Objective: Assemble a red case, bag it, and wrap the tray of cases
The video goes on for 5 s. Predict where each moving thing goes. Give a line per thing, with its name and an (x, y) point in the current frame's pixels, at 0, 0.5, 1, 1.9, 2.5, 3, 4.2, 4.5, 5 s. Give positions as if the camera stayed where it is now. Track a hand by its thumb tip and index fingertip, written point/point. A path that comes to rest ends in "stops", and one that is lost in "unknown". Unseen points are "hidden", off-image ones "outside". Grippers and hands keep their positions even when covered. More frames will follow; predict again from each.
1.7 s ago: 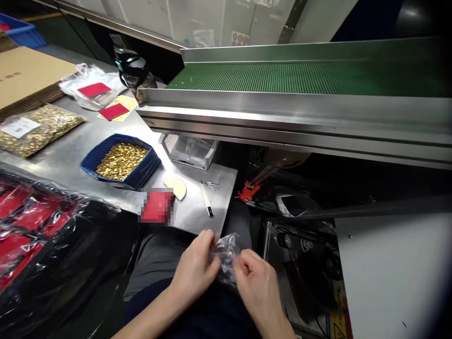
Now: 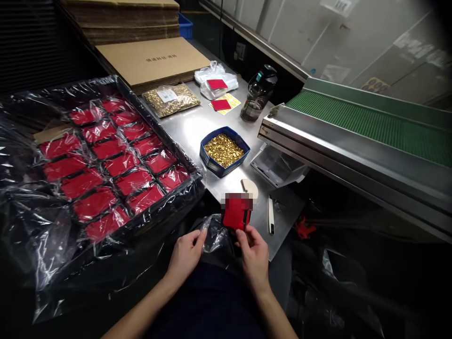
red case with black trim: (237, 212) (229, 247) (227, 261) (238, 257) (242, 262) (244, 260) (247, 264) (248, 265) (256, 286)
small clear plastic bag: (213, 234) (228, 237) (229, 245) (233, 235) (238, 243) (238, 241) (245, 254) (246, 253) (255, 281)
left hand: (207, 230)/(201, 249) (216, 232)/(214, 240) (217, 240)/(217, 244) (219, 245)/(219, 249) (228, 252)/(229, 256) (229, 244)/(229, 244) (242, 247)/(241, 246) (244, 247)/(240, 253) (256, 287)/(270, 273)
right hand: (237, 228)/(236, 228) (237, 266)/(238, 266) (239, 292)/(236, 274) (253, 279)/(248, 264) (248, 280)/(247, 274) (251, 269)/(247, 272) (250, 282)/(251, 284) (249, 283)/(250, 285) (264, 268)/(257, 277)

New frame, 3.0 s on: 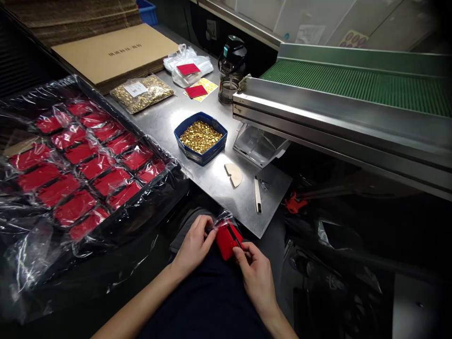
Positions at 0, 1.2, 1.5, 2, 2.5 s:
red case with black trim: (229, 241) (233, 245) (234, 246) (235, 262) (210, 248)
small clear plastic bag: (224, 224) (230, 235) (231, 234) (235, 258) (211, 249)
left hand: (215, 228)/(215, 229) (226, 229)/(225, 228) (228, 229)/(225, 235) (235, 263)/(250, 249) (205, 245)/(203, 221)
right hand: (236, 248)/(235, 252) (236, 260)/(238, 262) (235, 262)/(238, 263) (244, 244)/(241, 255) (228, 262)/(228, 248)

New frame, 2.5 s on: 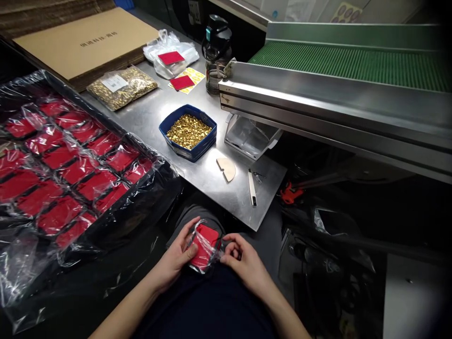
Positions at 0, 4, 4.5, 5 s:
right hand: (223, 258)/(223, 244) (178, 131)/(183, 130) (178, 122)/(176, 126) (249, 212)/(244, 200)

